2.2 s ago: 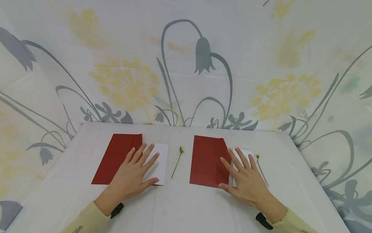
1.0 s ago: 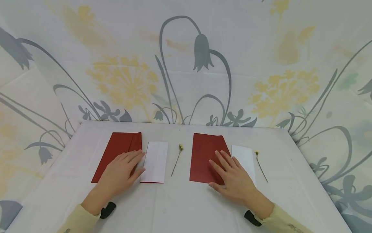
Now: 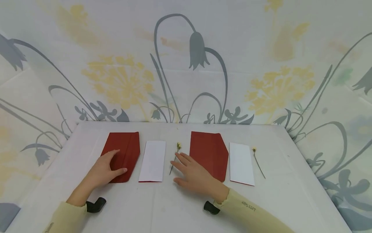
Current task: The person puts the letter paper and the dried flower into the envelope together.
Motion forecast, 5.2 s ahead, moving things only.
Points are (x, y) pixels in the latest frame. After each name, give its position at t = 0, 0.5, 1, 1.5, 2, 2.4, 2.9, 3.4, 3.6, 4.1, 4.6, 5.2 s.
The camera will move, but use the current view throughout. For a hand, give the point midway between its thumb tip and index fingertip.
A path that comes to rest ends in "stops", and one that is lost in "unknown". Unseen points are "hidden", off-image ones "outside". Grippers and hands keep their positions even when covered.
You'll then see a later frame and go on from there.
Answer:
left hand: (125, 160) (126, 161) (124, 162) (124, 162) (125, 162) (125, 161) (124, 166) (126, 173) stops
right hand: (175, 170) (149, 172) (129, 181) (130, 180) unknown

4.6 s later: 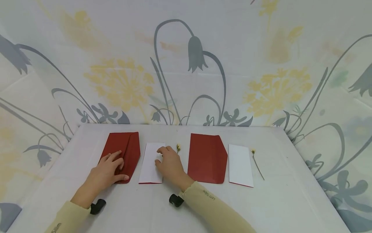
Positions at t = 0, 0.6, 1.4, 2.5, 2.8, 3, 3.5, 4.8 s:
folded white letter paper: (152, 163) (152, 163) (151, 164) (153, 164) (154, 164) (156, 165) (156, 164) (142, 155)
right hand: (159, 157) (158, 157) (157, 158) (160, 155) (162, 158) (165, 160) (166, 159) (154, 151)

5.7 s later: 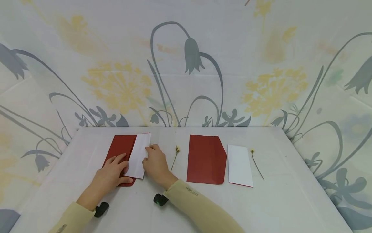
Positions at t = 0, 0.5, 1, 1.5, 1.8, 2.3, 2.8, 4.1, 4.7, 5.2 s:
left hand: (131, 177) (131, 176) (131, 175) (130, 170) (130, 169) (129, 168) (129, 167) (122, 164) (124, 164) (126, 164)
right hand: (148, 152) (145, 155) (148, 158) (148, 158) (146, 155) (140, 153) stops

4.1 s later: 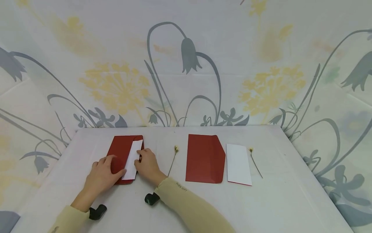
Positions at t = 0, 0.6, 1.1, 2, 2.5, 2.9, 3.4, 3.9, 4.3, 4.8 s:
right hand: (139, 155) (139, 155) (138, 155) (136, 156) (133, 157) stops

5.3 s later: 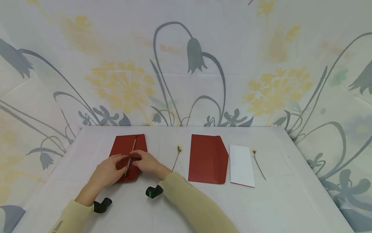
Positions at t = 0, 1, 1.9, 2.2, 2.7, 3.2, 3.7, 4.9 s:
dried yellow flower: (176, 160) (176, 160) (176, 160) (174, 161) (174, 157) (167, 158) (152, 157) (142, 151)
right hand: (134, 158) (155, 148) (179, 159) (176, 162) (179, 160) (170, 158) (157, 159) (148, 158)

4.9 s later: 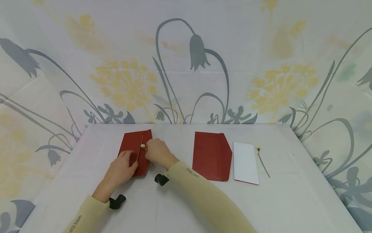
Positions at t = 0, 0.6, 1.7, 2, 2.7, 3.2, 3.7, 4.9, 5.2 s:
dried yellow flower: (145, 148) (146, 150) (149, 158) (149, 159) (148, 160) (142, 154) (140, 162) stops
right hand: (152, 155) (149, 157) (148, 153) (146, 152) (145, 152) (142, 149) (142, 150) (142, 162) (141, 163)

